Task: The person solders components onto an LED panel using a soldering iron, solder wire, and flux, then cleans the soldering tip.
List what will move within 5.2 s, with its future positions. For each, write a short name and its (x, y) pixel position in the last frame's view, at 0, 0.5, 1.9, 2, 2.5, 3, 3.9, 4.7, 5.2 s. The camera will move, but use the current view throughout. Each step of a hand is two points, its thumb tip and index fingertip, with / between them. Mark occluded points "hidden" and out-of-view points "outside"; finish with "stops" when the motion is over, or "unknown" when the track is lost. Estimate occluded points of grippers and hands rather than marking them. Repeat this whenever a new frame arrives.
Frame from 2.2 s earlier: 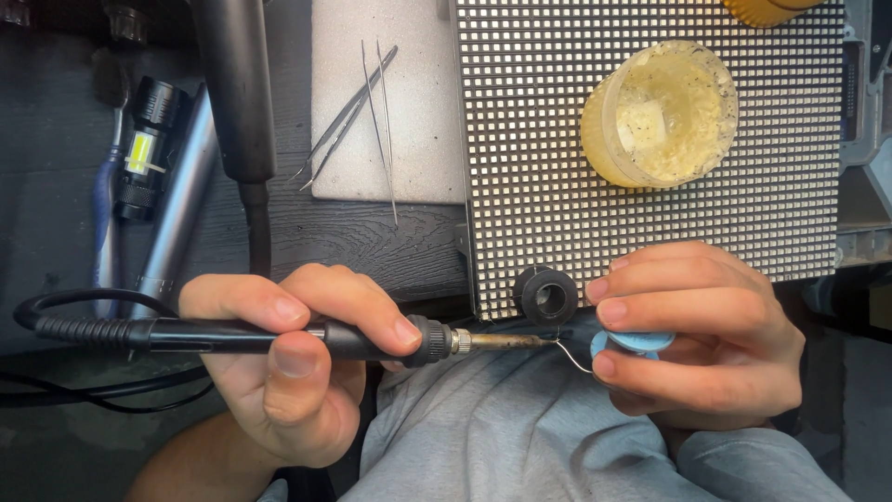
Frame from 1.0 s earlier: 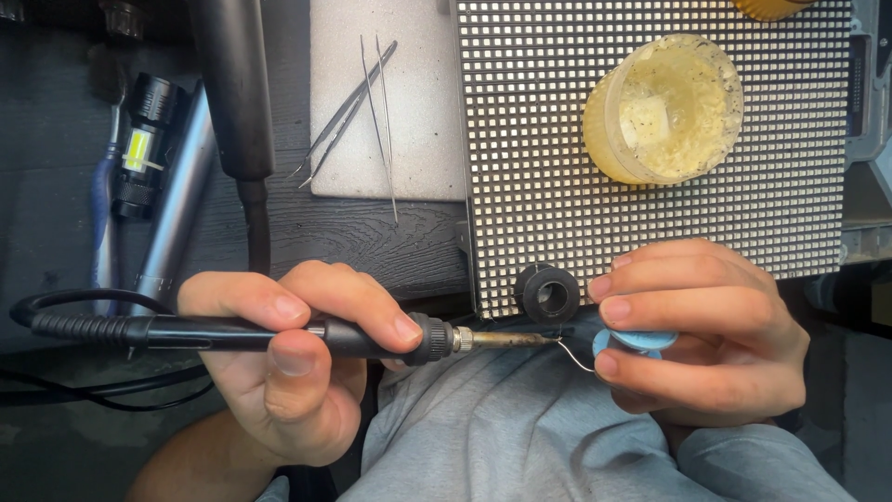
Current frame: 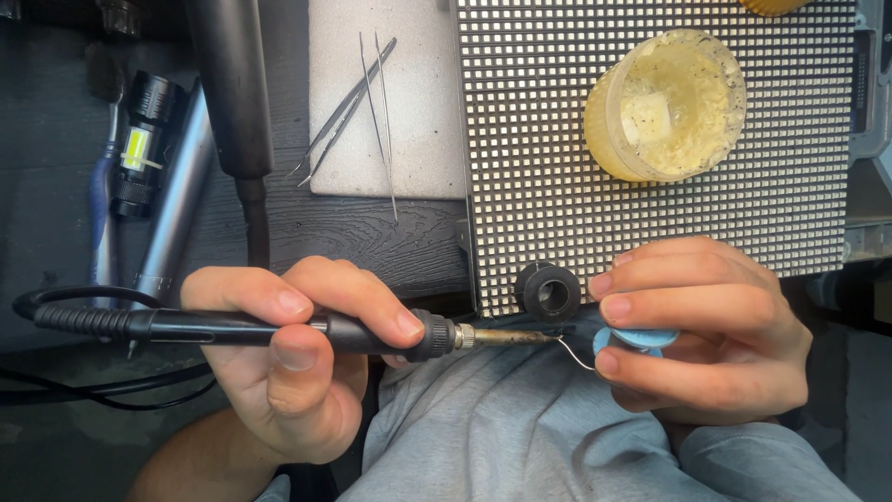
right hand: (608, 357)/(602, 353) (610, 359)/(603, 354) (614, 372)/(604, 353) (611, 368)/(607, 356) (613, 370)/(605, 355) (619, 374)/(609, 355) (615, 359)/(611, 347) (617, 359)/(615, 351) (614, 366)/(611, 352)

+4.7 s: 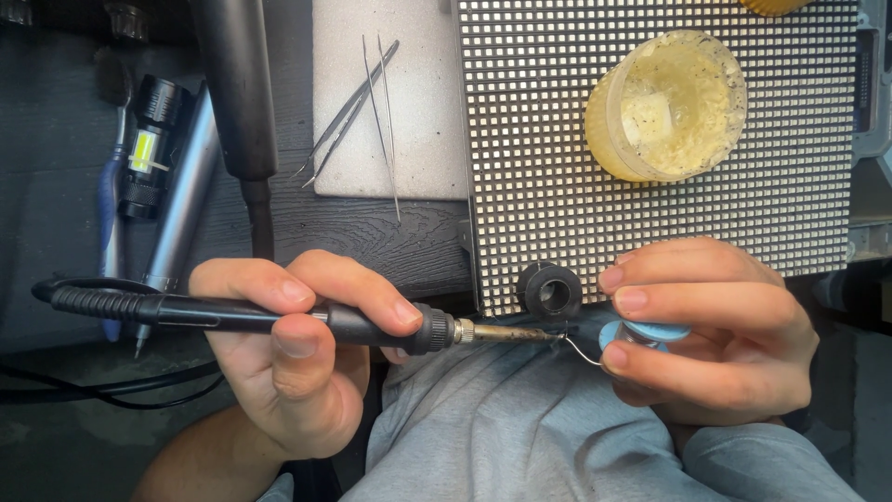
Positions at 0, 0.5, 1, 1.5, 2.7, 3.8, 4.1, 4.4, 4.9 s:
black soldering iron: (326, 322) (330, 322) (329, 322) (327, 320) (329, 316) (317, 317) (305, 320) (300, 318) (286, 321)
blue solder wire spool: (644, 335) (642, 337) (641, 337) (657, 336) (716, 229) stops
left hand: (293, 326)/(291, 302) (293, 327)/(294, 301) (291, 328)/(294, 300) (288, 329)/(290, 295) (294, 320)/(300, 292) (277, 322)/(286, 293) (264, 325)/(275, 295) (252, 323)/(269, 290) (207, 325)/(248, 291)
right hand: (617, 356)/(615, 348) (614, 362)/(611, 349) (610, 363)/(611, 349) (629, 367)/(628, 346) (776, 414)/(794, 358) (598, 296)/(564, 330) (586, 328)/(563, 327) (583, 304)/(561, 335) (554, 313)/(550, 340)

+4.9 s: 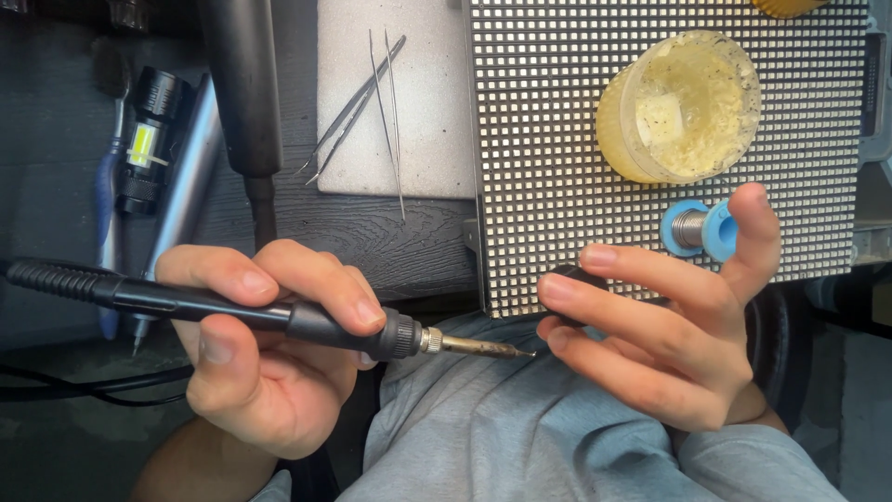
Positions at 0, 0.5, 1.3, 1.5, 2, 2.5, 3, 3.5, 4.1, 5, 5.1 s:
black soldering iron: (295, 319) (279, 324) (273, 327) (269, 328) (267, 329) (268, 327) (251, 337) (455, 307) (470, 303) (481, 315) (473, 310)
small black wire spool: (569, 290) (566, 274) (575, 290) (587, 307) (604, 336) (604, 352) (630, 349) (642, 369) (604, 366) (651, 373) (656, 373)
left hand: (217, 322)/(257, 288) (192, 322)/(243, 292) (177, 327)/(236, 292) (179, 326)/(232, 294) (175, 328)/(229, 296) (174, 329)/(232, 294) (158, 348)/(215, 313) (495, 381)/(535, 405) (526, 356)/(543, 362) (523, 382)/(535, 370) (530, 373)/(539, 376)
right hand: (564, 312)/(559, 340) (549, 293)/(528, 292) (567, 294)/(551, 254) (564, 292)/(563, 274) (565, 330)/(667, 351) (566, 348)/(652, 360) (572, 384)/(659, 331) (586, 414)/(650, 348) (555, 422)/(619, 330) (566, 404)/(586, 394) (566, 399)/(588, 394)

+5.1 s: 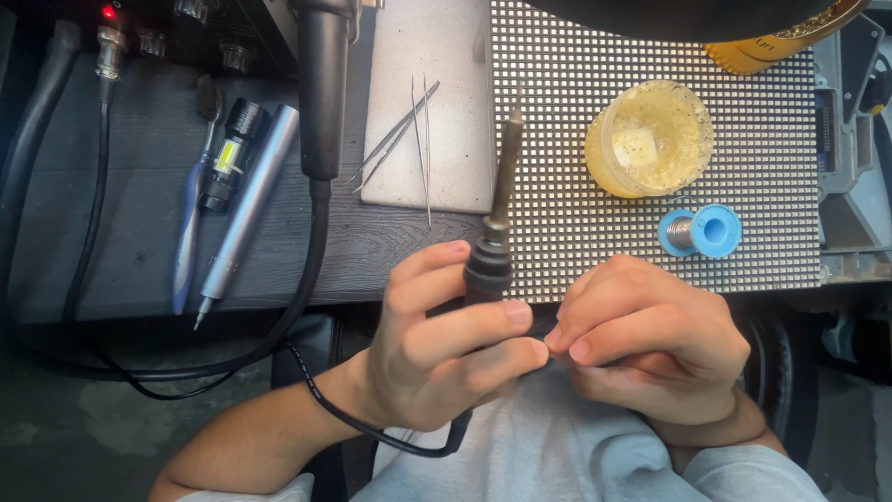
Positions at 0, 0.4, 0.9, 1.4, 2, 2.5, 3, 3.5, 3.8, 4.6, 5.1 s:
black soldering iron: (485, 289) (371, 376) (394, 353) (403, 347) (398, 347) (401, 348) (402, 345) (395, 344) stops
small black wire spool: (634, 338) (651, 342) (659, 336) stops
left hand: (531, 344)/(539, 345) (332, 423)/(294, 398) (351, 373)/(334, 364) (364, 368)/(345, 352) (351, 360)/(343, 343) (353, 360)/(345, 342) (354, 356)/(345, 340) (339, 353)/(335, 339) stops
right hand: (561, 363)/(579, 356) (599, 340)/(631, 325) (591, 325)/(635, 310) (587, 336)/(633, 312) (596, 343)/(633, 312) (597, 340)/(639, 314) (602, 341)/(639, 313) (602, 345)/(638, 312) (604, 344)/(637, 310) (595, 345)/(632, 314) (593, 339)/(633, 312)

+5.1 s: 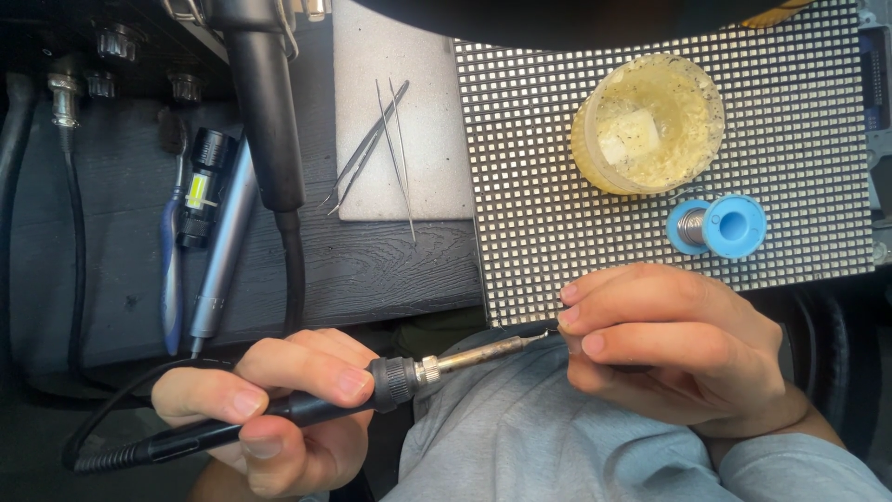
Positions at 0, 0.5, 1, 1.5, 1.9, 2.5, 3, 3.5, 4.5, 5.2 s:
black soldering iron: (321, 404) (321, 402) (322, 404) (322, 406) (321, 403) (322, 403) (322, 403) (321, 405) (321, 409) (265, 429)
small black wire spool: (630, 368) (630, 372) (631, 371) (632, 370) (631, 373) (629, 375) (628, 376) (630, 375) (631, 372) (590, 348)
left hand: (254, 428)/(248, 406) (252, 430)/(249, 404) (253, 432)/(251, 406) (253, 434)/(250, 408) (251, 430)/(248, 405) (257, 429)/(254, 404) (255, 426)/(252, 402) (252, 432)/(252, 405) (255, 432)/(251, 408) (200, 474)/(186, 459)
right hand: (562, 365)/(597, 339) (560, 366)/(597, 344) (561, 364)/(598, 342) (561, 362)/(598, 340) (559, 364)/(596, 342) (560, 373)/(594, 348) (560, 373)/(593, 347) (559, 365)/(591, 347) (558, 356)/(594, 343) (516, 338)/(543, 328)

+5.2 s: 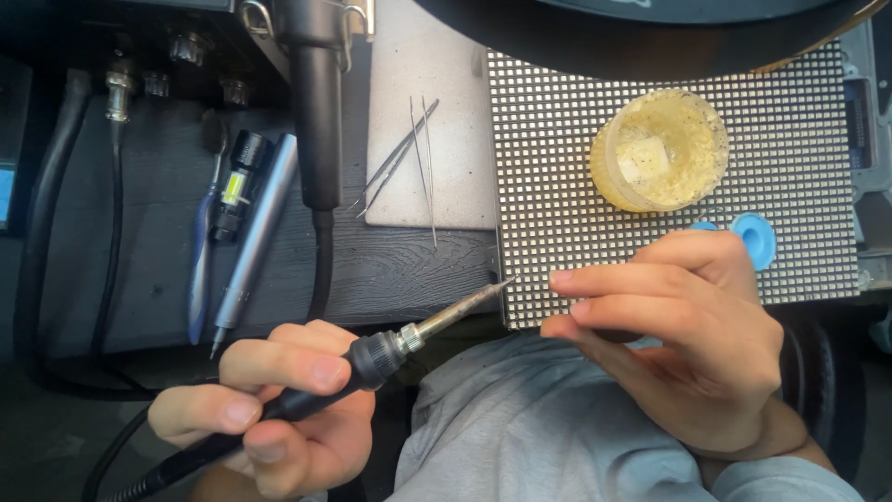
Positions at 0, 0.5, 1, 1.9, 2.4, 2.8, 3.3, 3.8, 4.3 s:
black soldering iron: (314, 393) (291, 380) (487, 396) (671, 480) (726, 460) (755, 276) (779, 287) (792, 341) (534, 416)
small black wire spool: (616, 333) (571, 280) (609, 303) stops
gold tip cleaner with brass wool: (794, 59) (794, 59) (821, 4) (768, 87) (768, 87) (766, 103) (776, 90) (809, 89) (829, 35)
left hand: (254, 429)/(243, 414) (246, 413)/(228, 389) (478, 432)/(442, 439) outside (742, 482)/(748, 477) (804, 264)/(874, 225) (796, 273)/outside (815, 318)/outside outside
right hand: (545, 325)/(573, 314) (548, 336)/(547, 294) (741, 91)/outside (774, 165)/outside outside (710, 180)/(786, 27) (720, 167)/(817, 13) (732, 151)/outside (850, 124)/outside

